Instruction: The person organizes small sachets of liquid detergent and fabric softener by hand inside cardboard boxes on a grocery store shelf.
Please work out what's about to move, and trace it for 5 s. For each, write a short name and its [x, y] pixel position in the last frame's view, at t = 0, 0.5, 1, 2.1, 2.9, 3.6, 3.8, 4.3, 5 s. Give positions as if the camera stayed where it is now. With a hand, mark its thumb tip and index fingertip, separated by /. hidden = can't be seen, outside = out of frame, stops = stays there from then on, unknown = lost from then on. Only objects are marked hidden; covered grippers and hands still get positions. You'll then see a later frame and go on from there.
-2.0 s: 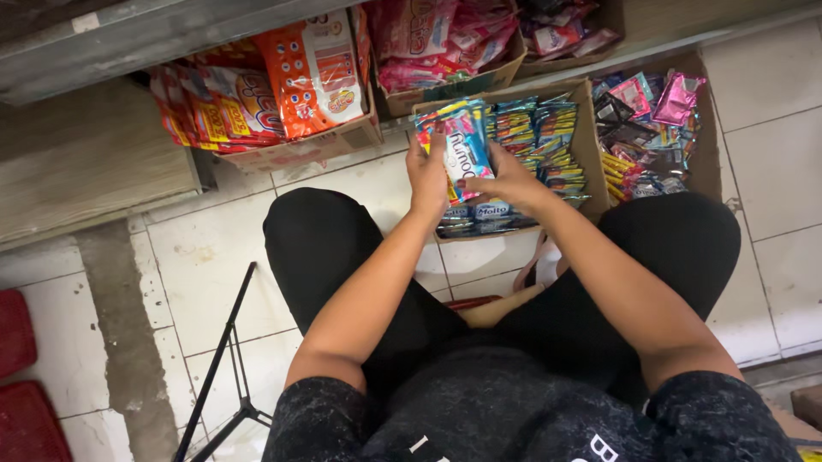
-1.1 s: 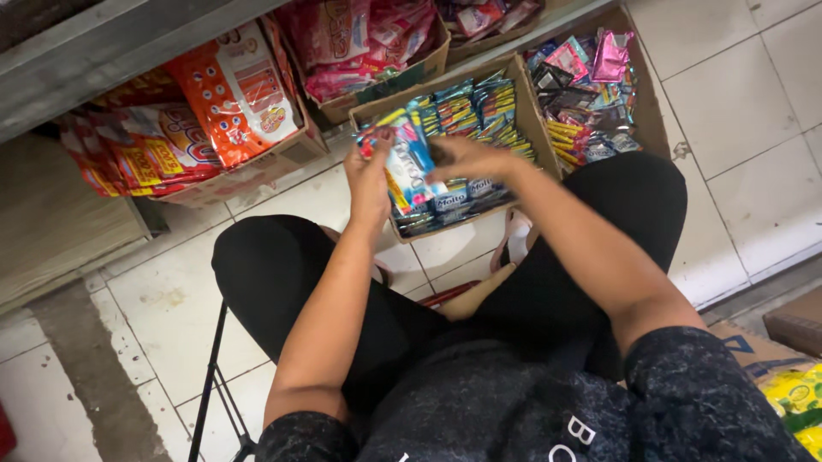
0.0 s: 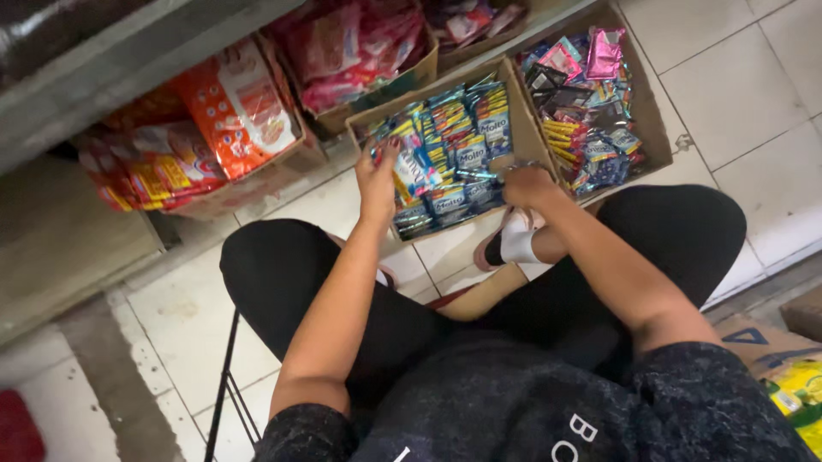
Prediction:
stack of Downy sachets: [407, 164] [485, 132] [490, 158] [485, 156] hidden hidden hidden hidden hidden
left hand: [393, 145]/[392, 134] [467, 115]/[464, 113] [485, 154]/[488, 146] [460, 137]/[457, 125] [467, 172]/[463, 156] [459, 195]/[445, 172] [454, 199]/[436, 170] [453, 206]/[436, 181] [450, 203]/[437, 178]
right hand: [511, 192]/[510, 187] [503, 198]/[501, 191] [497, 203]/[496, 198] [494, 200]/[499, 179] [498, 187]/[498, 184] [479, 195]/[478, 170] [475, 199]/[480, 178] [468, 193]/[466, 165] [460, 202]/[462, 174]

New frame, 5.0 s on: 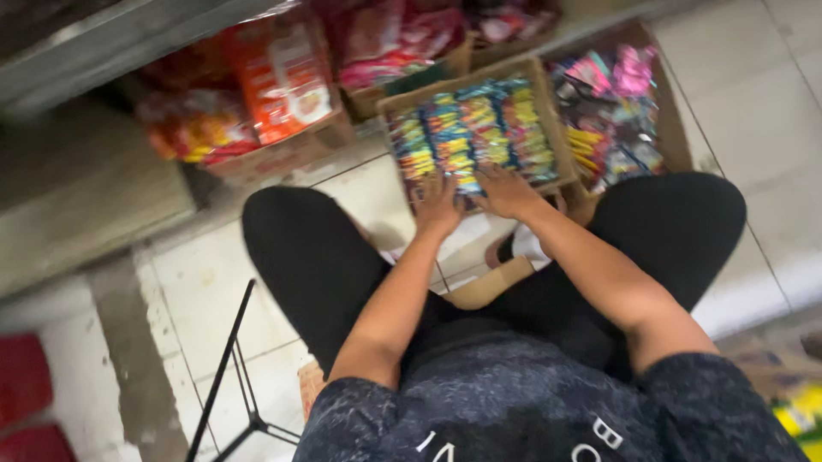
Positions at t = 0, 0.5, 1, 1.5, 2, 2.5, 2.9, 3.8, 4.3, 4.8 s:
bunch of blue Molto sachets: [629, 157] [629, 157] [629, 157] [629, 157] [629, 157] [629, 157] [641, 162] [646, 161] [645, 126] [518, 160]
left hand: [464, 200]/[453, 174] [457, 197]/[447, 173] [473, 201]/[455, 175] [469, 150]/[468, 123] [497, 168]/[485, 147] [499, 167]/[503, 132] [515, 172]/[524, 124] [511, 189]/[515, 158] [512, 134]/[512, 120] [481, 118]/[487, 119]
right hand: [474, 200]/[478, 172] [491, 213]/[492, 185] [499, 221]/[496, 189] [530, 170]/[532, 138] [539, 172]/[543, 149] [561, 140]/[572, 113] [616, 175]/[639, 164] [645, 154]/[655, 149] [650, 112]/[652, 86] [519, 155]/[511, 129]

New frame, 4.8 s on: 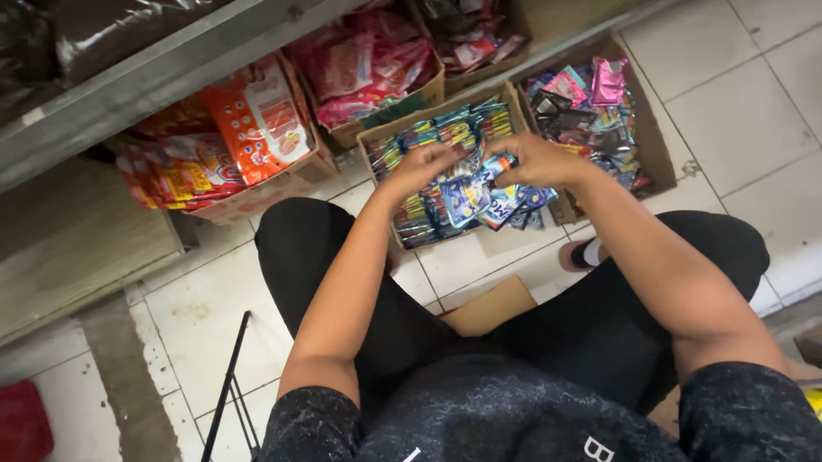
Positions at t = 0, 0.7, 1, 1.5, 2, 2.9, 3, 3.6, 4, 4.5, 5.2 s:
bunch of blue Molto sachets: [495, 195] [474, 134] [483, 157] [490, 166] [469, 125] [480, 108] [484, 117] [437, 110] [446, 120] [440, 108] [379, 109]
left hand: [457, 155]/[464, 154] [419, 130]/[413, 119] [438, 130]/[436, 121] [477, 176]/[481, 159] [457, 139]/[461, 127] [417, 114]/[429, 107] [425, 117]/[439, 113] [429, 119]/[428, 110] [444, 129]/[441, 121] [408, 107]/[429, 108] [379, 115]/[375, 105]
right hand: [496, 189]/[487, 164] [494, 143]/[480, 100] [511, 159]/[484, 130] [493, 124]/[485, 88] [488, 159]/[490, 128] [531, 131]/[525, 115] [528, 137]/[519, 118] [527, 168]/[523, 150] [511, 126]/[511, 101] [513, 107]/[514, 85] [456, 171]/[472, 151]

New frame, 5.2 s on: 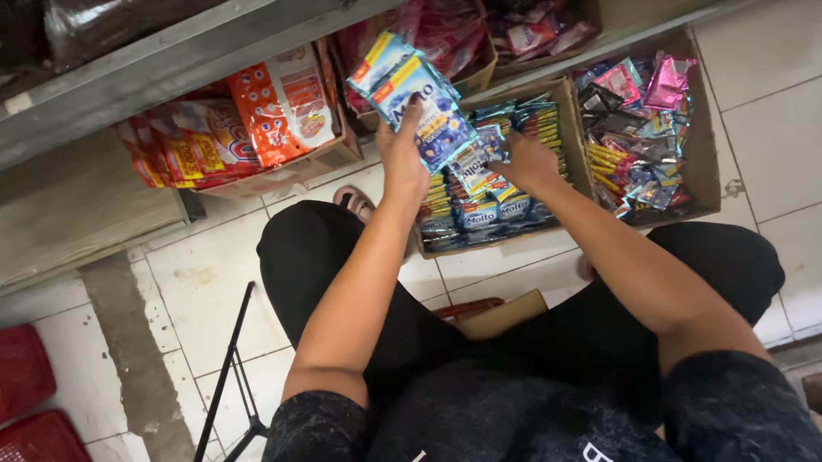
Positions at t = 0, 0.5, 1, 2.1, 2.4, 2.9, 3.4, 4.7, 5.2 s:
bunch of blue Molto sachets: [417, 105] [429, 109] [494, 155] [472, 140] [479, 139] [469, 141] [461, 130] [448, 127] [505, 176]
left hand: [414, 107]/[411, 95] [431, 110]/[430, 97] [477, 130]/[488, 122] [467, 126]/[465, 111] [481, 133]/[481, 120] [472, 130]/[476, 119] [448, 112]/[451, 101] [431, 113]/[435, 102] [469, 131]/[502, 138]
right hand: [486, 170]/[505, 149] [502, 147]/[506, 130] [522, 191]/[512, 180] [481, 167]/[475, 136] [488, 164]/[490, 120] [478, 173]/[488, 102] [486, 162]/[479, 139] [527, 154]/[520, 143] [505, 150]/[501, 118]

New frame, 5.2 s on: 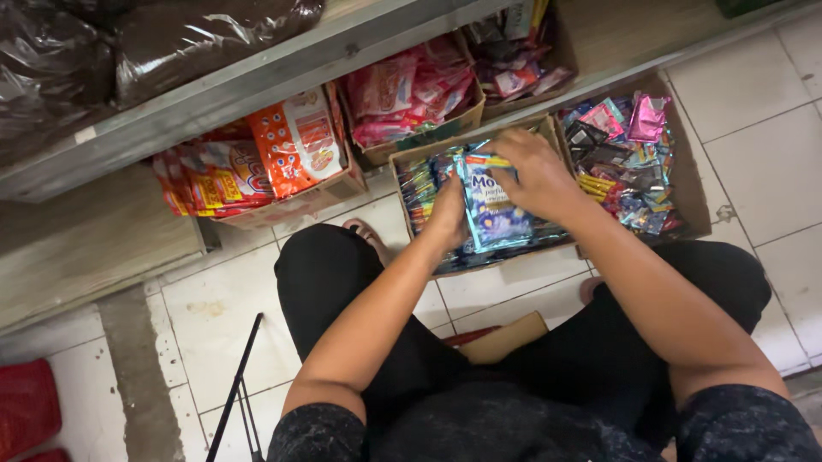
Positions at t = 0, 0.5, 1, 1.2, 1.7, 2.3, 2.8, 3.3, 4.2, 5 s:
bunch of blue Molto sachets: [491, 199] [467, 167] [468, 160] [469, 168] [502, 229] [496, 205] [485, 183] [492, 195] [496, 189] [475, 208]
left hand: [456, 160]/[487, 166] [448, 142]/[457, 138] [438, 137]/[426, 124] [443, 151]/[459, 149] [495, 204]/[521, 220] [470, 166]/[502, 169] [455, 152]/[488, 155] [470, 160]/[484, 161] [497, 194]/[482, 158] [472, 218]/[465, 193]
right hand: [488, 174]/[482, 146] [488, 178]/[484, 154] [472, 193]/[485, 160] [470, 208]/[481, 168] [536, 166]/[508, 174] [519, 156]/[492, 169] [497, 174]/[501, 145] [520, 145]/[518, 118] [501, 222]/[497, 198] [472, 238]/[475, 219]

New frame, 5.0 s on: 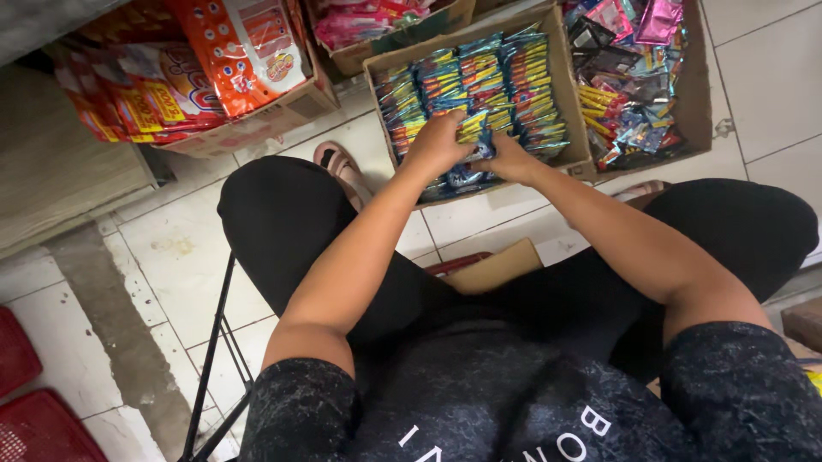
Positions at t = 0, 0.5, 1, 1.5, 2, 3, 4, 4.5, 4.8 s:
bunch of blue Molto sachets: [475, 136] [483, 118] [501, 123] [490, 144] [489, 136] [493, 136] hidden hidden hidden
left hand: [472, 148]/[464, 118] [483, 121]/[473, 90] [499, 135]/[486, 107] [484, 137]/[476, 112] [487, 138]/[481, 112] [466, 169]/[464, 139] [494, 160]/[494, 134] [482, 170]/[478, 156] [467, 160]/[478, 143]
right hand: [472, 170]/[475, 148] [485, 152]/[491, 128] [506, 153]/[513, 115] [506, 172]/[508, 137] [497, 160]/[516, 142] [525, 143]/[501, 106] [515, 153]/[507, 147] [515, 173]/[513, 170] [516, 168]/[513, 168]

